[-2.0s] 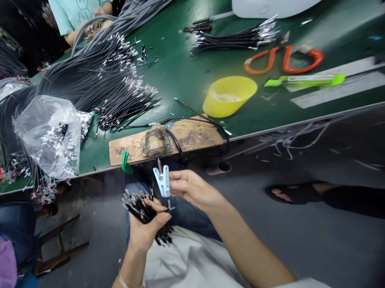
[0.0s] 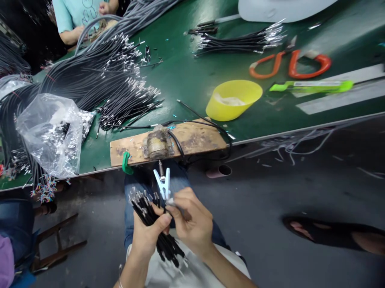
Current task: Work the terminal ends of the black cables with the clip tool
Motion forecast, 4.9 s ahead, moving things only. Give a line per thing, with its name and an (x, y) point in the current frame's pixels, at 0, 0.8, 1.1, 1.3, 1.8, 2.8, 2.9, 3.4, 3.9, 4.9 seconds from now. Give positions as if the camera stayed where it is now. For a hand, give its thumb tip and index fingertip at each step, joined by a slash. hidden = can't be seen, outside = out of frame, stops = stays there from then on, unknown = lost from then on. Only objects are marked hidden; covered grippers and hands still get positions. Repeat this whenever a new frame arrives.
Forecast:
bundle of short black cables: (155, 227) (142, 215) (144, 218) (146, 221) (155, 230) (151, 224) (150, 222) (144, 219) (149, 215) (153, 227)
left hand: (165, 211)/(162, 218) (161, 209)/(157, 208) unknown
right hand: (168, 201)/(168, 209) (163, 168)/(152, 178) (169, 166)/(155, 175) (175, 174)/(166, 181) (165, 200)/(170, 214) (168, 206)/(169, 213) (172, 207)/(170, 212) (163, 167)/(151, 179) (156, 168)/(161, 183) (157, 202)/(161, 211)

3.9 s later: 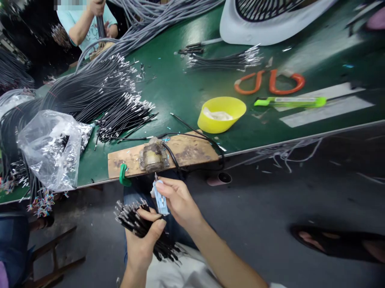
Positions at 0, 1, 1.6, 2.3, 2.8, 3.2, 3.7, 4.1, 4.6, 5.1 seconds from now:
bundle of short black cables: (148, 230) (153, 243) (150, 242) (154, 249) (148, 235) (142, 232) (147, 237) (152, 247) (150, 240) (142, 226)
left hand: (162, 219)/(158, 221) (166, 230)/(160, 229) (160, 227)/(157, 226) (163, 232)/(161, 237) (163, 226)/(163, 227) (160, 224)/(156, 223) (159, 224)/(158, 225) (158, 226)/(158, 234) (162, 228)/(157, 228) (161, 216)/(159, 219)
right hand: (153, 182)/(159, 197) (155, 216)/(160, 225) (162, 213)/(169, 228) (162, 219)/(170, 232) (163, 217)/(162, 221) (156, 183)/(153, 195) (172, 189)/(166, 198) (161, 223)/(162, 228) (164, 208)/(159, 209) (159, 180)/(150, 194)

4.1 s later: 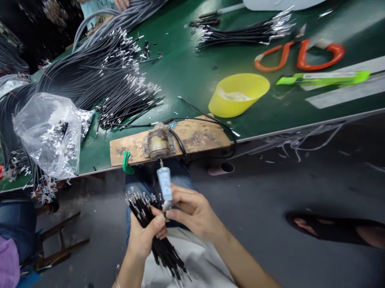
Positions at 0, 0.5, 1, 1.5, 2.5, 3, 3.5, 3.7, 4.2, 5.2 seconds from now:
bundle of short black cables: (155, 232) (152, 225) (145, 213) (145, 219) (151, 227) (155, 230) (158, 231) (161, 236) (157, 230) (149, 213)
left hand: (160, 212)/(160, 219) (165, 214)/(160, 214) (165, 203)/(162, 206) (155, 205)/(154, 207) (165, 214)/(161, 214) (164, 213)/(165, 218) (164, 211)/(164, 218) (163, 212)/(163, 221) (168, 214)/(165, 220) (167, 205)/(165, 207)
right hand: (165, 209)/(166, 215) (168, 195)/(163, 196) (164, 166)/(153, 181) (160, 209)/(155, 209) (162, 201)/(171, 215) (166, 203)/(164, 215) (168, 202)/(166, 213) (172, 201)/(163, 206) (171, 205)/(170, 215) (164, 168)/(155, 182)

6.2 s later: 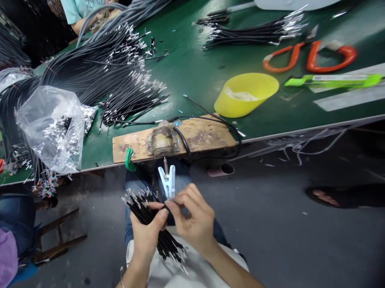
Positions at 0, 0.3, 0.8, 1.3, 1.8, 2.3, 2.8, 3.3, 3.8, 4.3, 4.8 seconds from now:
bundle of short black cables: (154, 226) (158, 226) (158, 225) (152, 214) (148, 210) (148, 218) (165, 242) (164, 238) (160, 234) (163, 237) (150, 221)
left hand: (164, 208)/(162, 208) (163, 207)/(162, 214) (168, 209)/(165, 219) (174, 212)/(171, 214) (166, 201)/(162, 203) (167, 207)/(164, 210) (177, 231)/(172, 223) (169, 226)/(173, 230) (161, 213)/(163, 220) (168, 216)/(167, 223) (167, 209)/(169, 211)
right hand: (170, 198)/(174, 213) (170, 199)/(163, 208) (175, 201)/(174, 209) (174, 205)/(178, 208) (169, 167)/(157, 181) (183, 184)/(179, 188) (164, 207)/(168, 221) (167, 206)/(170, 216) (167, 204)/(163, 214) (166, 200)/(168, 211) (169, 201)/(166, 205)

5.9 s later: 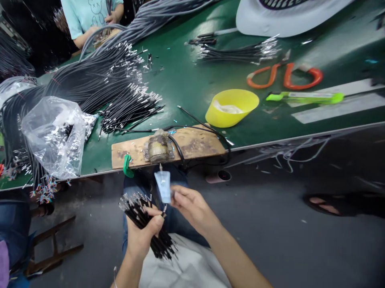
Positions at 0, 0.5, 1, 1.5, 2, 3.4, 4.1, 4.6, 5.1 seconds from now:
bundle of short black cables: (148, 226) (154, 234) (154, 237) (151, 233) (154, 230) (144, 224) (145, 218) (144, 223) (147, 230)
left hand: (161, 215)/(162, 215) (173, 226)/(166, 227) (165, 220)/(165, 224) (164, 219)/(160, 219) (162, 213)/(167, 224) (163, 217)/(157, 215) (165, 214)/(157, 213) (151, 207)/(156, 208) (160, 217)/(161, 216)
right hand: (172, 194)/(165, 198) (158, 209)/(161, 221) (160, 211)/(162, 213) (165, 209)/(167, 211) (167, 202)/(160, 208) (166, 175)/(166, 189) (178, 174)/(167, 191) (154, 237)/(144, 234) (152, 211)/(153, 216)

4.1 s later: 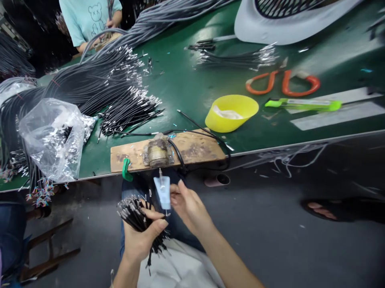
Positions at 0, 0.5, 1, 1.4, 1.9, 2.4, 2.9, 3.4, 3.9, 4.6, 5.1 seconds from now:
bundle of short black cables: (143, 224) (142, 229) (145, 237) (147, 237) (154, 244) (155, 243) (148, 232) (151, 238) (143, 230) (145, 225) (155, 237)
left hand: (164, 220)/(156, 219) (150, 213)/(155, 213) (159, 223)/(160, 222) (156, 219)/(156, 223) (156, 218)/(157, 224) (164, 221)/(164, 230) (162, 218)/(161, 224) (159, 217)/(159, 225) (164, 225)/(154, 221) (163, 217)/(159, 216) (167, 220)/(166, 219)
right hand: (178, 179)/(166, 197) (152, 244)/(143, 240) (151, 217)/(152, 222) (159, 210)/(161, 222) (162, 211)/(159, 211) (168, 213)/(166, 219) (166, 211)/(165, 211) (165, 213)/(165, 217) (169, 184)/(163, 195) (180, 179)/(165, 186) (161, 212)/(162, 222)

